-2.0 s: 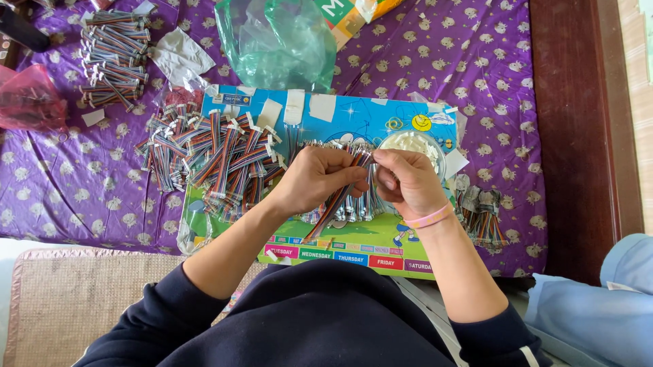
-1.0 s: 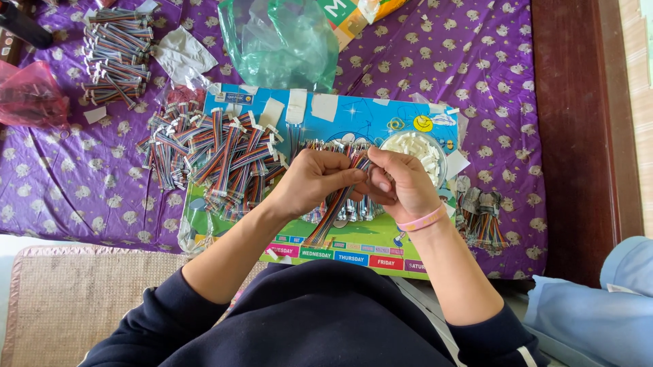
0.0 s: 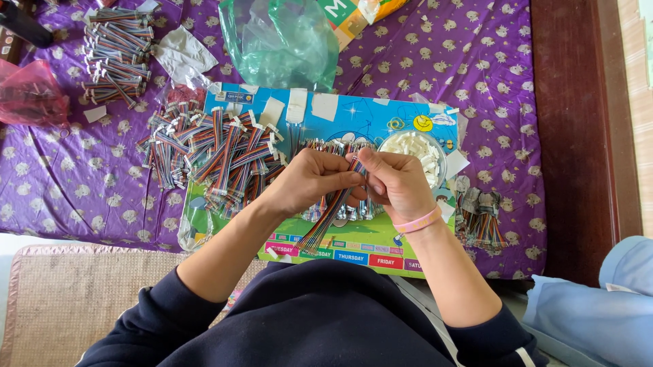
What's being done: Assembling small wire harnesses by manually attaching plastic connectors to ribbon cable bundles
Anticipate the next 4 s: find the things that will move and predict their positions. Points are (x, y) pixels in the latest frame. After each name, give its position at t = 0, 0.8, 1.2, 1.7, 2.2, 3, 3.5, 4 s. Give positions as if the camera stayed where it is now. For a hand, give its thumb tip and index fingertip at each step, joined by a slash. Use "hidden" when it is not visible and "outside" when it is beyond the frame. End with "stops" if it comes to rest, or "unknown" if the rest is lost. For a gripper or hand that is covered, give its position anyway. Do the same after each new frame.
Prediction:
multicolored ribbon cable: (333, 205) (321, 207) (317, 200) (307, 194) (305, 190) (303, 204) (302, 200) (344, 182)
left hand: (363, 179)/(363, 188) (355, 193)/(355, 195) (350, 184)/(352, 188) (346, 192)/(347, 193) (345, 187)/(347, 189) (347, 198)/(349, 200) (351, 190)/(352, 195) (343, 181)/(347, 194)
right hand: (359, 144)/(367, 183) (359, 175)/(354, 168) (356, 183)/(353, 177) (366, 182)/(359, 178) (367, 181)/(360, 173) (365, 189)/(362, 187) (358, 184)/(358, 178) (354, 181)/(354, 175)

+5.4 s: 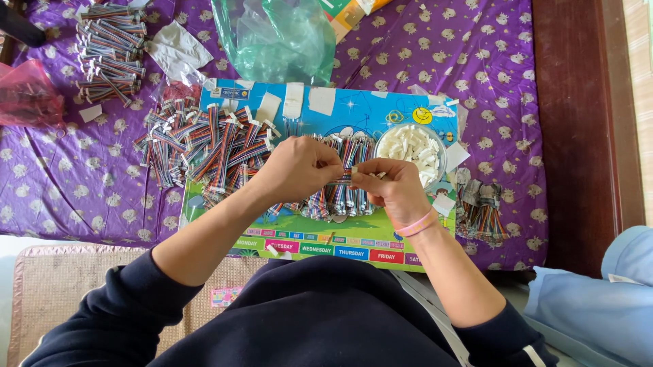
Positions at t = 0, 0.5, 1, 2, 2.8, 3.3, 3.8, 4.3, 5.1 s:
multicolored ribbon cable: (341, 177) (239, 148) (233, 151) hidden hidden hidden hidden hidden hidden
multicolored ribbon cable: hidden hidden (348, 173) (338, 159) (333, 207) (330, 207) (325, 204) (320, 203) (316, 204)
left hand: (342, 167)/(343, 177) (293, 155)/(292, 146) (348, 172)/(339, 179) (333, 109)/(345, 113) (363, 183)/(365, 192) (357, 180)/(355, 187) (361, 176)/(361, 182) (356, 184)/(357, 186) (350, 191)/(352, 193)
right hand: (351, 177)/(352, 172) (356, 188)/(361, 202) (358, 187)/(365, 207) (348, 204)/(349, 213) (365, 155)/(360, 158) (369, 154)/(356, 164) (359, 145)/(365, 184) (369, 166)/(359, 160) (363, 174)/(357, 172)

